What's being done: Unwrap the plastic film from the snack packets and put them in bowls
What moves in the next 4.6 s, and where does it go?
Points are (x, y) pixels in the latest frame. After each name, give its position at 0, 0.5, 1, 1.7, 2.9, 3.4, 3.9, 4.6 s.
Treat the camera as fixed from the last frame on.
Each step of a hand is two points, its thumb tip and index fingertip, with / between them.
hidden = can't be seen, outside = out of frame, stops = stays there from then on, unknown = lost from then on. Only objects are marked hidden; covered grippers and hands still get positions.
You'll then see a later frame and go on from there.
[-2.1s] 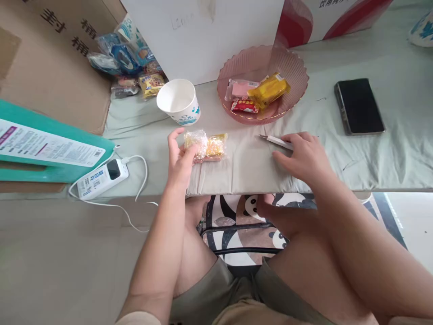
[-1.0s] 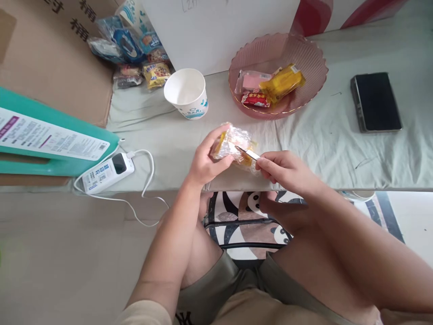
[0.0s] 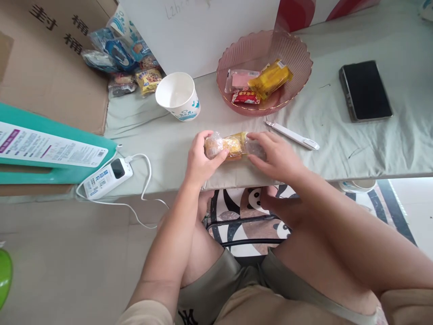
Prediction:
yellow and pink snack packets: (233, 146) (222, 149) (221, 143) (226, 142) (222, 167) (221, 167) (224, 156) (234, 149)
clear plastic film: (231, 145) (221, 149) (221, 144) (224, 144) (232, 158) (232, 153) (232, 149) (211, 155)
left hand: (226, 152)/(214, 135) (187, 141)/(186, 140) (186, 135)/(181, 142) (188, 136)/(186, 137) (171, 129)/(173, 135) (203, 152)/(200, 142) (197, 157)/(191, 145) (180, 148)/(168, 144)
right hand: (250, 154)/(245, 137) (260, 144)/(253, 145) (261, 137)/(258, 140) (264, 139)/(258, 134) (274, 127)/(271, 125) (216, 191)/(215, 176) (226, 166)/(226, 155) (230, 161)/(234, 157)

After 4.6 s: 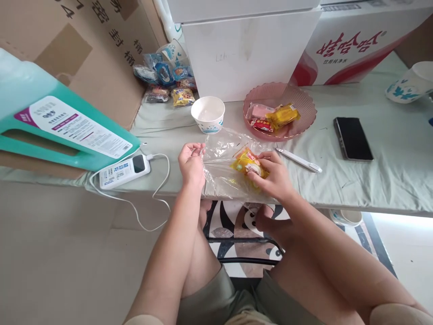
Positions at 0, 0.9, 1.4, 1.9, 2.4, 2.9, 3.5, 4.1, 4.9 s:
yellow and pink snack packets: (247, 163) (272, 123) stops
clear plastic film: (230, 164) (232, 168) (235, 170) (237, 170) (244, 173) (259, 175) (252, 176) (251, 179) (248, 179)
left hand: (204, 154)/(196, 149) (199, 155)/(192, 150) (199, 162)/(197, 152) (193, 173)/(194, 161) (188, 159)/(207, 161) (235, 187)/(239, 187) (221, 173)/(216, 178) (237, 172)/(235, 175) (232, 165)/(231, 164)
right hand: (247, 172)/(249, 170) (243, 202)/(232, 184) (258, 195)/(246, 193) (280, 189)/(276, 168) (283, 178)/(273, 183) (302, 160)/(291, 168) (292, 167)/(293, 175) (264, 182)/(254, 175) (258, 184)/(248, 180)

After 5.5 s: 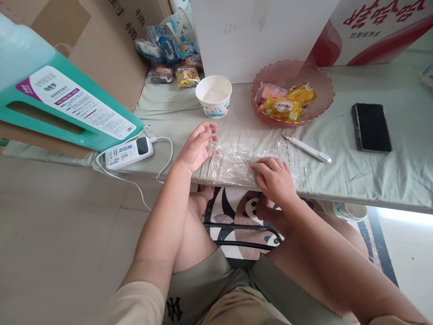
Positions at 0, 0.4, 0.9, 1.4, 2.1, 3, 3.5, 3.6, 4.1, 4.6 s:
clear plastic film: (247, 162) (245, 158) (258, 154) (260, 169) (260, 167) (265, 156) (263, 153) (259, 152) (262, 159) (254, 164)
left hand: (217, 137)/(216, 129) (209, 146)/(213, 133) (253, 180)/(259, 158) (251, 161)/(254, 164) (253, 182)/(255, 186) (245, 169)/(247, 157) (251, 176)/(261, 165) (246, 171)/(256, 167) (247, 163)/(246, 149) (245, 168)/(249, 162)
right hand: (260, 172)/(251, 168) (268, 168)/(260, 157) (263, 171)/(259, 169) (288, 166)/(285, 144) (274, 166)/(273, 171) (284, 156)/(289, 145) (262, 180)/(256, 164) (264, 178)/(258, 167) (272, 166)/(278, 146) (260, 171)/(255, 161)

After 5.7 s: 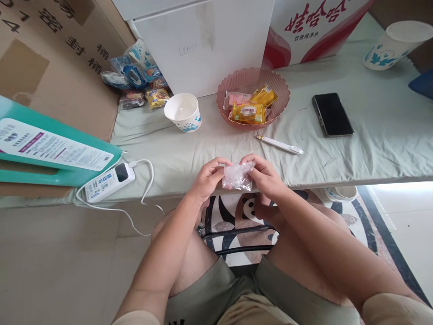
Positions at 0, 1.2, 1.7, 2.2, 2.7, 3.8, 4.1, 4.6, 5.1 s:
white utility knife: (280, 145) (280, 145) (280, 145) (280, 145) (280, 145) (225, 161) (224, 163) (261, 147) (266, 149)
clear plastic film: (237, 175) (186, 110) stops
yellow snack packets with dark stripes: (158, 97) hidden (161, 96) (180, 118) (208, 153) (215, 151) (199, 144) (217, 157) (220, 168)
clear plastic film: (158, 97) hidden (161, 96) (180, 119) (209, 154) (216, 152) (200, 146) (221, 157) (213, 162)
left hand: (231, 170)/(230, 168) (183, 106)/(187, 103) (167, 112)/(155, 89) unknown
right hand: (245, 170)/(239, 168) (238, 165)/(231, 159) (216, 175)/(207, 169) (225, 174)/(218, 166) (250, 159)/(247, 154) (228, 164)/(228, 174) (230, 170)/(229, 180) (262, 152)/(261, 147) (232, 172)/(227, 153)

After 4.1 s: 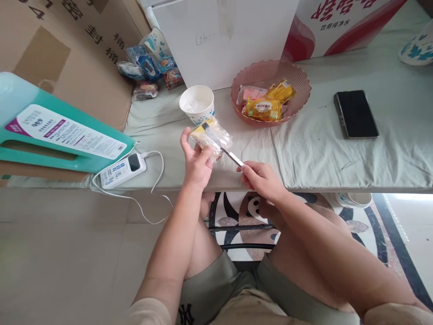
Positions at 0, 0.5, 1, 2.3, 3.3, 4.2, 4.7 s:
white utility knife: (235, 159) (273, 144) stops
yellow snack packets with dark stripes: (211, 138) (229, 152) (232, 162) (228, 150) (239, 154) (262, 147) (285, 75)
clear plastic film: (212, 140) (232, 153) (224, 157) (214, 146) (229, 179) (226, 163) (217, 159)
left hand: (213, 146)/(191, 128) (227, 158)/(214, 148) (212, 147)/(210, 151) (208, 158)/(209, 160) (221, 154)/(222, 160) (201, 151)/(199, 159) (199, 151)/(198, 157)
right hand: (240, 166)/(239, 177) (275, 150)/(274, 144) (242, 168)/(239, 148) (253, 155)/(247, 157) (240, 171)/(246, 157) (268, 150)/(258, 150) (280, 90)/(288, 69)

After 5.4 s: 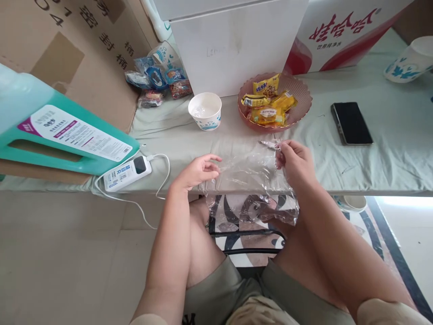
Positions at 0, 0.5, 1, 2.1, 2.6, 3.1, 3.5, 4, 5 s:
clear plastic film: (252, 181) (248, 171) (251, 172) (256, 170) (256, 169) (257, 169) (258, 170) stops
black smartphone: (351, 124) (351, 124) (351, 124) (339, 113) (327, 125) (323, 125) (321, 131) stops
left hand: (221, 175)/(222, 162) (221, 155)/(218, 154) (217, 162)/(218, 159) (222, 154)/(222, 161) (223, 154)/(223, 161) stops
right hand: (277, 143)/(278, 151) (283, 141)/(286, 151) (285, 141)/(287, 151) (328, 124)/(345, 119) (338, 130)/(336, 107) (313, 143)/(328, 118) (325, 135)/(326, 120) (322, 135)/(314, 124) (322, 139)/(322, 122)

